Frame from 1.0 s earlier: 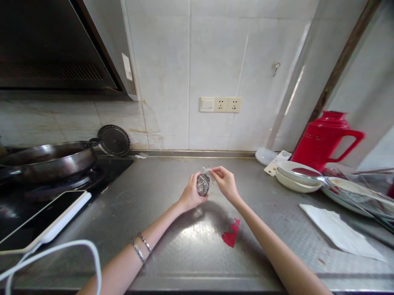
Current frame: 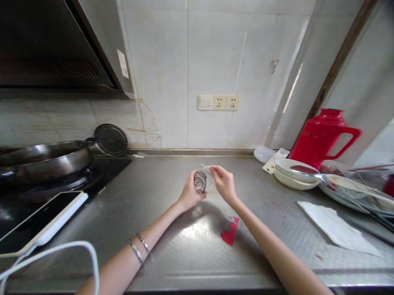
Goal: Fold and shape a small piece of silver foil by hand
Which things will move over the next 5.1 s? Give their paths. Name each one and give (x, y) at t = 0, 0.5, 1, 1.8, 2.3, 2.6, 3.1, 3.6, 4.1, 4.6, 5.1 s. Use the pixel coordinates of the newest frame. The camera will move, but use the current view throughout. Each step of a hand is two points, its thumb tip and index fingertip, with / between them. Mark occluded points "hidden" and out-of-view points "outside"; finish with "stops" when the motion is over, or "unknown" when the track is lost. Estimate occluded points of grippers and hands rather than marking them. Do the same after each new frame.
small translucent whitish film piece: (206, 169) (198, 174) (204, 171) (199, 173) (195, 176) (198, 174) (196, 176) (195, 180) (201, 171) (199, 174) (202, 170)
right hand: (211, 169)/(207, 170) (206, 177)/(199, 175) (209, 172)/(206, 174) (206, 178)/(199, 175) (205, 182)/(196, 178) (207, 178)/(198, 174) (204, 184)/(194, 179) (205, 183)/(195, 180) (208, 176)/(201, 173) (207, 180)/(200, 176) (210, 174)/(203, 171)

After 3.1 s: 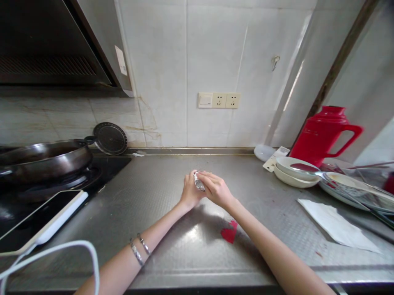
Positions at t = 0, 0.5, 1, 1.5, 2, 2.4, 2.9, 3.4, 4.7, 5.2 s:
small translucent whitish film piece: (196, 175) (195, 178) (202, 170) (199, 173) (202, 168) (198, 172) (196, 175) (200, 171) (193, 175) (204, 168)
left hand: (208, 189)/(201, 173) (207, 188)/(199, 172) (211, 190)/(202, 172) (209, 187)/(200, 175) (210, 188)/(203, 174) (208, 188)/(202, 176) (207, 185)/(202, 176) (209, 187)/(201, 174) (204, 183)/(198, 175) (207, 181)/(200, 174)
right hand: (205, 182)/(194, 178) (205, 181)/(195, 178) (208, 174)/(202, 171) (207, 178)/(200, 175) (210, 173)/(204, 170) (206, 181)/(197, 174) (206, 181)/(197, 176) (207, 177)/(199, 172) (203, 184)/(193, 178) (209, 170)/(205, 168)

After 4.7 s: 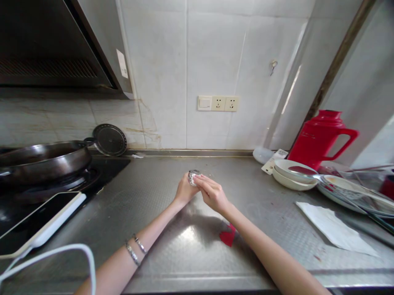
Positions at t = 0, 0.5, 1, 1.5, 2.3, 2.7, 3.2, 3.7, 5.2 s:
small translucent whitish film piece: (192, 178) (202, 170) (198, 167) (202, 168) (204, 169) (202, 169) (201, 172) (199, 171) (198, 170)
left hand: (202, 185)/(197, 177) (206, 183)/(198, 176) (203, 179)/(201, 178) (207, 190)/(202, 174) (207, 190)/(196, 170) (207, 193)/(198, 172) (206, 191)/(196, 171) (207, 193)/(199, 171) (208, 192)/(199, 173)
right hand: (201, 187)/(191, 181) (208, 172)/(204, 171) (197, 193)/(199, 166) (198, 187)/(203, 164) (205, 172)/(200, 172) (206, 173)/(201, 173) stops

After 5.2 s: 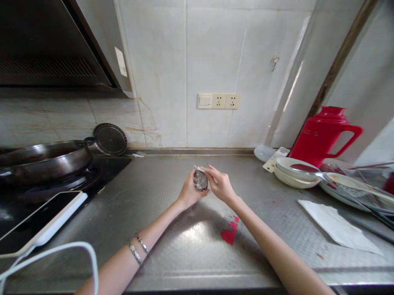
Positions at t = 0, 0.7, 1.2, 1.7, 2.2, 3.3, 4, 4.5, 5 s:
small translucent whitish film piece: (199, 169) (194, 176) (201, 168) (195, 177) (196, 176) (201, 170) (207, 166) (196, 168) (203, 167)
left hand: (209, 190)/(200, 171) (210, 186)/(205, 177) (211, 187)/(202, 174) (208, 184)/(200, 174) (208, 188)/(204, 180) (207, 183)/(203, 178) (208, 183)/(202, 179) (206, 179)/(205, 181) (208, 189)/(200, 167)
right hand: (208, 174)/(199, 170) (205, 182)/(194, 176) (209, 175)/(202, 170) (206, 183)/(198, 178) (204, 184)/(195, 177) (207, 176)/(200, 174) (213, 168)/(208, 169) (202, 190)/(198, 168) (199, 184)/(202, 167)

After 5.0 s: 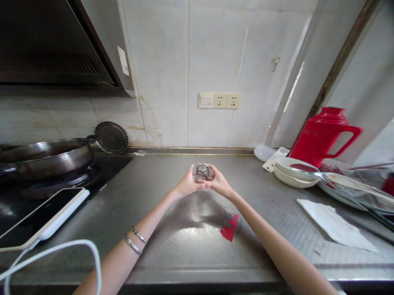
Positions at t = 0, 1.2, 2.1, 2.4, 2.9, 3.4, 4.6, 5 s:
small shiny silvery jar: (203, 173) (199, 179) (201, 181) (200, 178) (202, 181) (203, 179) stops
small translucent whitish film piece: (204, 166) (206, 164) (197, 171) (205, 164) (199, 171) (204, 168) (197, 172) (196, 173)
left hand: (209, 186)/(201, 165) (208, 192)/(201, 169) (209, 190)/(204, 172) (208, 190)/(201, 170) (208, 193)/(203, 173) (208, 193)/(203, 170) (207, 188)/(200, 169) (207, 189)/(205, 173)
right hand: (199, 182)/(203, 166) (209, 166)/(206, 167) (205, 178)/(195, 174) (211, 168)/(204, 165) (206, 173)/(199, 171) (210, 168)/(205, 168) (208, 179)/(196, 174) (206, 181)/(194, 177)

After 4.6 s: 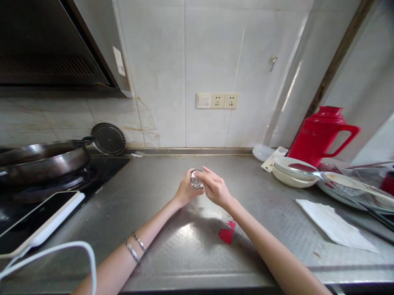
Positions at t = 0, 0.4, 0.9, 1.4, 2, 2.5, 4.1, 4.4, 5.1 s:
small translucent whitish film piece: (194, 174) (193, 175) (188, 181) (199, 170) (192, 173) (197, 170) (186, 182) (193, 172) (193, 166)
left hand: (205, 190)/(198, 171) (205, 191)/(203, 174) (201, 189)/(195, 172) (207, 189)/(200, 175) (202, 184)/(197, 177) (208, 188)/(201, 176) (197, 184)/(194, 178) (201, 181)/(195, 176) (202, 177)/(201, 179)
right hand: (206, 180)/(193, 176) (203, 183)/(191, 179) (200, 186)/(187, 184) (205, 173)/(199, 171) (202, 178)/(193, 174) (205, 174)/(198, 171) (196, 192)/(183, 187) (204, 179)/(195, 175) (197, 189)/(195, 166)

